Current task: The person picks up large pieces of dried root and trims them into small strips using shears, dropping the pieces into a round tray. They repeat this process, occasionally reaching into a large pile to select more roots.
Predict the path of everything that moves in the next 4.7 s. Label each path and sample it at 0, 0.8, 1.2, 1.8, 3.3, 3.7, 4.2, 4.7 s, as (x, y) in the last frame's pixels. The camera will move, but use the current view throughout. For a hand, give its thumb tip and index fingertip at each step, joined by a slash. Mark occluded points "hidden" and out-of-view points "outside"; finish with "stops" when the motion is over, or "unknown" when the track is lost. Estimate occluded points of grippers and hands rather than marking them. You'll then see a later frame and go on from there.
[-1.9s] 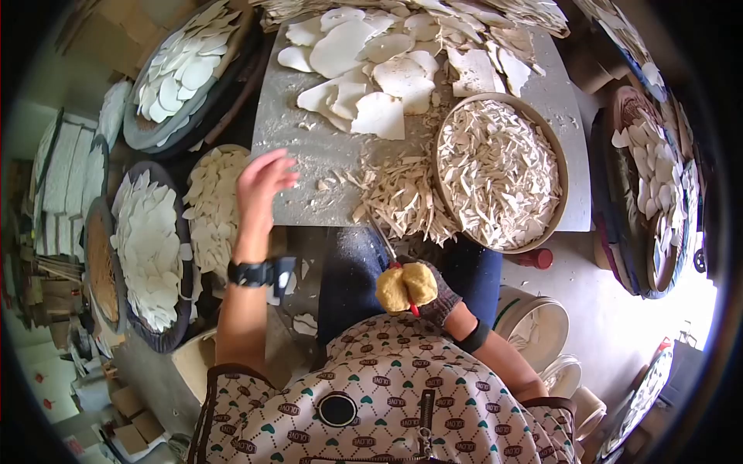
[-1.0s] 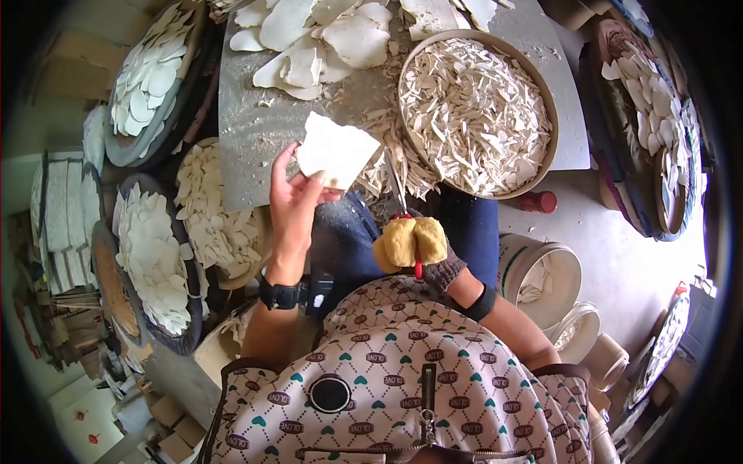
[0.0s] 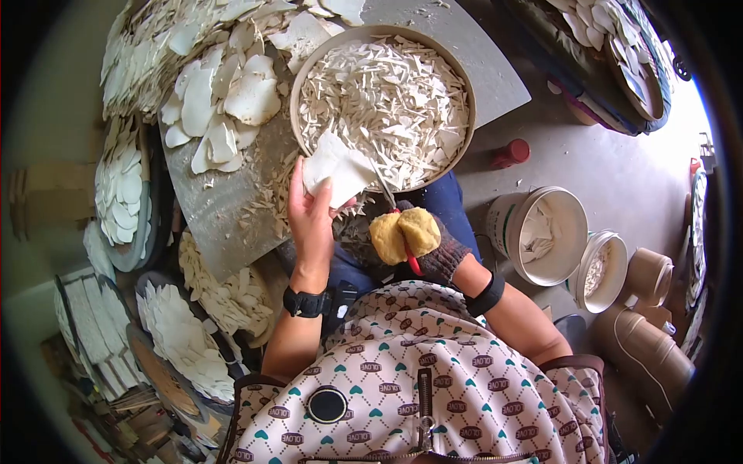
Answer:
red-handled shears with yellow padding: (395, 211) (398, 211) (395, 211) (394, 214) (339, 232) (334, 237) stops
squarish white root slice: (339, 169) (349, 169) (342, 177) (342, 180) (290, 213) (282, 214) (287, 219) (288, 221)
left hand: (332, 183)/(308, 159) (350, 178)/(329, 143) (334, 186)/(311, 162) (332, 186)/(321, 159) (282, 213)/(278, 194) (274, 211)/(268, 196) (279, 212)/(276, 196) (283, 213)/(283, 194)
right hand: (400, 223)/(389, 213) (404, 220)/(393, 216) (389, 242)/(382, 226) (395, 235)/(384, 226) (341, 254)/(333, 252) (333, 266)/(328, 261) (330, 267)/(325, 254) (331, 254)/(325, 252)

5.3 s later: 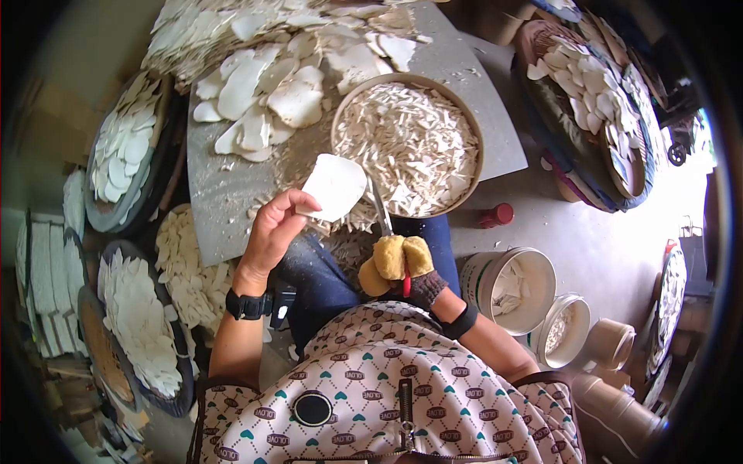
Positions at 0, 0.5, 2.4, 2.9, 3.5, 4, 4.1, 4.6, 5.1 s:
red-handled shears with yellow padding: (389, 237) (394, 264) (348, 266) (346, 274) (349, 256) (342, 235) (342, 231) (342, 240) (340, 252)
squarish white root slice: (333, 187) (485, 200) (195, 340) hidden hidden hidden hidden hidden hidden
small oblong white root slice: (254, 130) (254, 130) (254, 130) (254, 130) (256, 135) (292, 204) (301, 210) (297, 206) (306, 222)
left hand: (306, 219)/(314, 211) (475, 180)/(488, 169) (213, 346)/(210, 347) (222, 179)/(220, 177) (241, 151)/(242, 143) (284, 210)/(272, 195) (292, 215)/(281, 197) (292, 207)/(281, 188) (302, 218)/(298, 198)
right hand: (382, 267)/(376, 255) (388, 280)/(387, 290) (351, 290)/(347, 281) (350, 284)/(345, 286) (353, 266)/(345, 263) (348, 249)/(336, 243) (346, 245)/(334, 240) (336, 269)/(331, 259) (335, 282)/(329, 267)

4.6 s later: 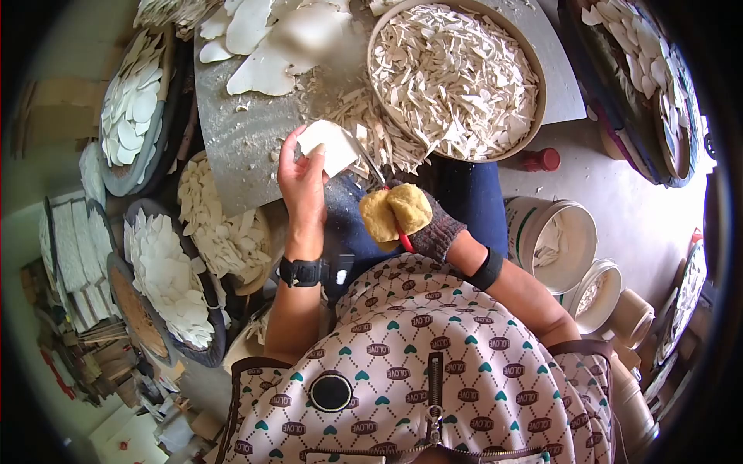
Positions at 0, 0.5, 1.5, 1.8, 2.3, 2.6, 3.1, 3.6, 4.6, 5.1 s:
red-handled shears with yellow padding: (385, 188) (382, 200) (384, 196) (390, 191) (397, 182) (409, 187) (448, 176) (466, 179) (424, 250) (423, 236)
small oblong white root slice: (329, 147) (343, 166) (347, 171) (353, 166) (358, 161) (362, 150) (411, 142) (445, 130) hidden hidden
left hand: (322, 149)/(307, 127) (336, 163)/(329, 137) (338, 171)/(329, 150) (345, 165)/(339, 141) (348, 161)/(344, 137) (358, 143)/(361, 127) (405, 134)/(403, 113) (442, 129)/(435, 104) (416, 143)/(393, 116) (471, 74)/(466, 38)
right hand: (378, 223)/(372, 210) (377, 237)/(369, 219) (387, 218)/(372, 213) (398, 206)/(384, 200) (400, 200)/(384, 196) (399, 225)/(392, 207) (436, 206)/(428, 190) (451, 212)/(447, 195) (420, 259)/(409, 257) (418, 249)/(409, 245)

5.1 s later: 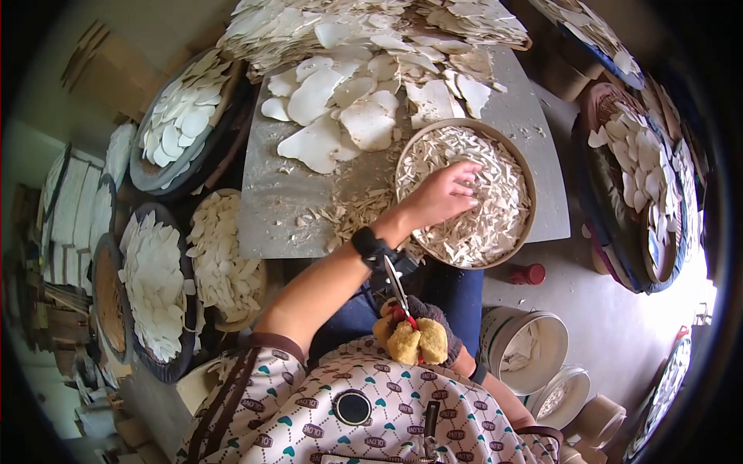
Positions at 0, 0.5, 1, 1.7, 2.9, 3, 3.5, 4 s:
red-handled shears with yellow padding: (406, 314) (393, 299) (385, 301) (401, 277) (388, 263) (391, 263) (391, 277) (399, 271)
large triangular white root slice: (315, 144) (315, 144) (303, 160) (326, 216) (337, 229) (320, 219) (336, 237) (350, 205)
left hand: (470, 199)/(475, 169) (294, 158)/(301, 131) (284, 186)/(284, 169) (320, 247)/(318, 230) (322, 260)/(326, 243) (306, 251)/(309, 234) (297, 250)/(309, 235) (337, 241)/(320, 215)
right hand: (400, 323)/(393, 319) (392, 308)/(388, 304) (380, 312)/(376, 309) (410, 292)/(398, 284) (377, 296)/(376, 273) (389, 294)/(379, 276) (393, 312)/(388, 289) (397, 293)/(385, 280)

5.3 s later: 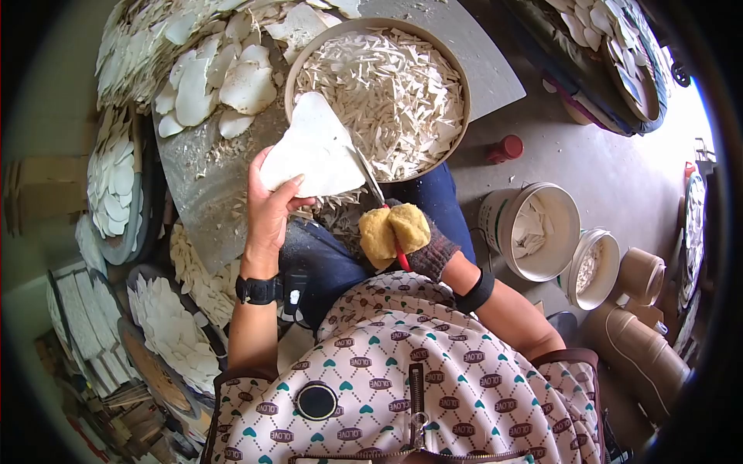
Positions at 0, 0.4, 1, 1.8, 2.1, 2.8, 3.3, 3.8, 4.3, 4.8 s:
large triangular white root slice: (315, 152) (318, 159) (319, 168) (320, 203) (322, 210) (287, 158) (296, 159) (306, 164) stops
left hand: (299, 178)/(276, 150) (304, 185)/(284, 155) (301, 192)/(283, 163) (298, 221)/(290, 183) (296, 221)/(288, 177) (279, 182)/(258, 155) (280, 178)/(261, 146) (289, 182)/(274, 146) (285, 176)/(268, 144) (284, 177)/(273, 148)
right hand: (378, 233)/(371, 218) (376, 232)/(368, 222) (373, 236)/(371, 223) (372, 240)/(370, 218) (376, 228)/(370, 213) (371, 232)/(364, 223) (378, 233)/(369, 222) (382, 230)/(370, 220) (395, 217)/(381, 212) (387, 236)/(378, 227)

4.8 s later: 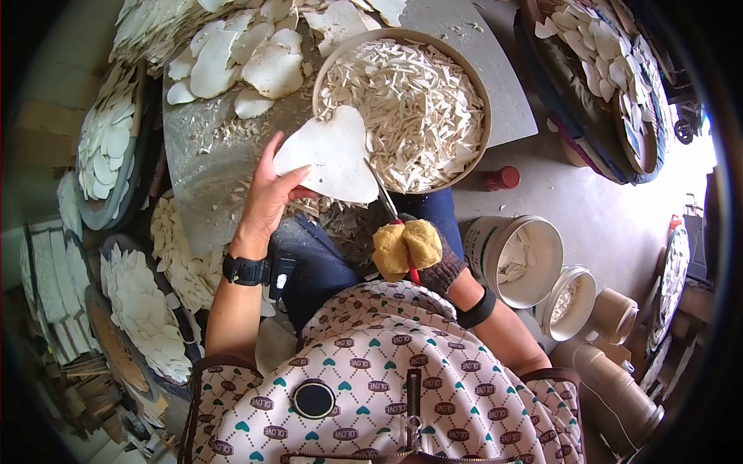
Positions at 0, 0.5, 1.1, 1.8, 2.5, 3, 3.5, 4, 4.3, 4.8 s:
red-handled shears with yellow padding: (396, 220) (379, 222) (381, 225) (385, 208) (382, 200) (363, 204) (337, 241) (357, 239) (337, 231) (335, 227)
large triangular white root slice: (331, 158) (304, 165) (313, 168) (329, 182) (327, 182) (294, 194) (258, 189) (248, 181) (245, 186) (259, 193)
left hand: (308, 168)/(299, 137) (274, 171)/(280, 172) (284, 168)/(283, 155) (301, 189)/(293, 164) (324, 200)/(302, 173) (283, 210)/(270, 173) (242, 201)/(237, 168) (226, 201)/(230, 179) (228, 199)/(232, 201) (237, 201)/(245, 202)
right hand: (393, 245)/(386, 234) (393, 247)/(378, 231) (391, 249)/(375, 235) (378, 229)/(372, 222) (363, 237)/(365, 216) (360, 231)/(348, 220) (349, 265)/(340, 255) (361, 263)/(357, 252) (358, 245)/(342, 240) (356, 245)/(339, 238)

